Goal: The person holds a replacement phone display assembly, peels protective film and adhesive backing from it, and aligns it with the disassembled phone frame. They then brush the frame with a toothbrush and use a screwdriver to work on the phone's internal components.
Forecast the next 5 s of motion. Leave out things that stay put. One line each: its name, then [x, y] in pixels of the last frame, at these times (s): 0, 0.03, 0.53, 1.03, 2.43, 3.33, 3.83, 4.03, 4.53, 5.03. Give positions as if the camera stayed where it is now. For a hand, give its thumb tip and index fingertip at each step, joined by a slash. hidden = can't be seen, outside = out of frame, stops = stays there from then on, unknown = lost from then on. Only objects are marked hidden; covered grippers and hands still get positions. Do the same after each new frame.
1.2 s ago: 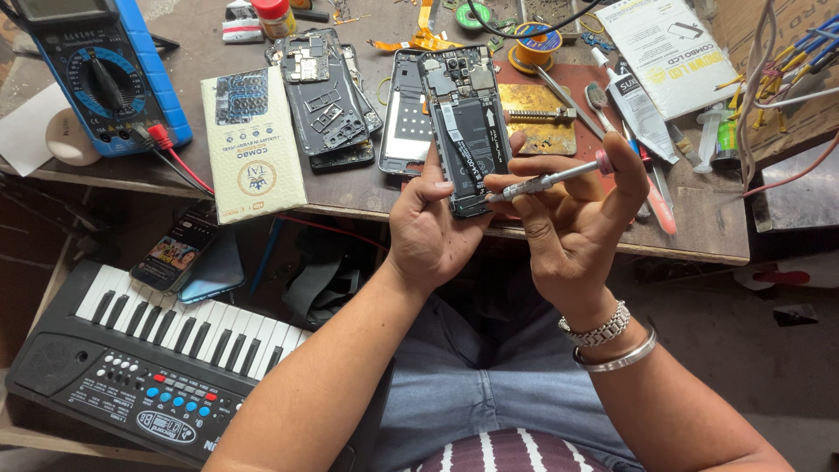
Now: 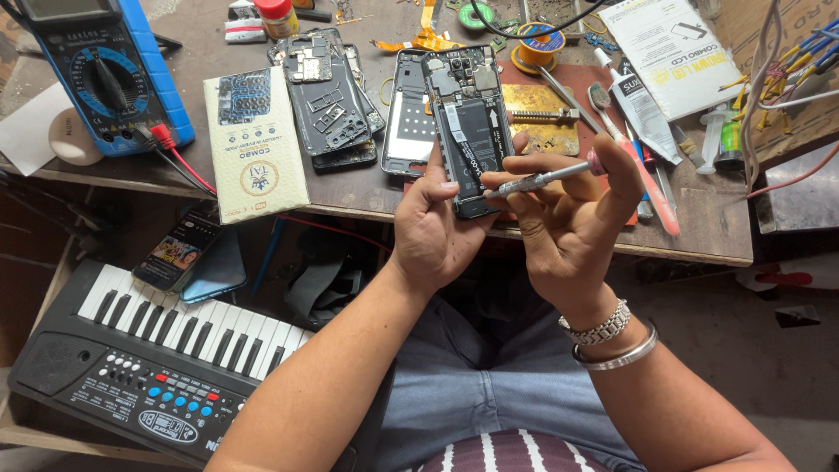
silver screwdriver with pink cap: [544, 178] [544, 178] [537, 181] [514, 185] [511, 194] [523, 181] [653, 120] [626, 120] [602, 125] [605, 128]
left hand: [450, 187]/[477, 110] [450, 186]/[477, 109] [454, 186]/[476, 109] [450, 172]/[479, 112] [452, 169]/[482, 110] [452, 175]/[475, 114] stops
right hand: [515, 198]/[596, 146] [516, 198]/[596, 146] [508, 201]/[580, 151] [527, 188]/[550, 154] [515, 177]/[560, 166] [482, 201]/[551, 144] [625, 120]/[747, 80] [607, 127]/[698, 84] [583, 135]/[654, 87] [588, 136]/[665, 91]

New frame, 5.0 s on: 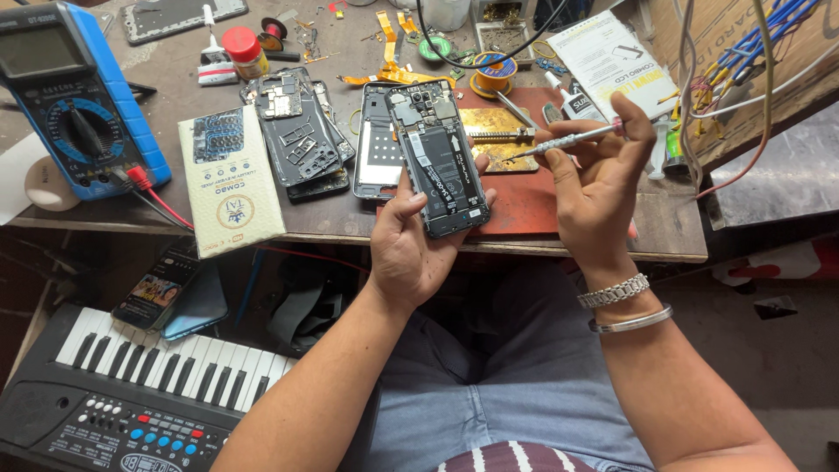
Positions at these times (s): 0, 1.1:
silver screwdriver with pink cap: [564, 142] [541, 191]
right hand: [550, 150]/[613, 105] [524, 205]/[592, 158]

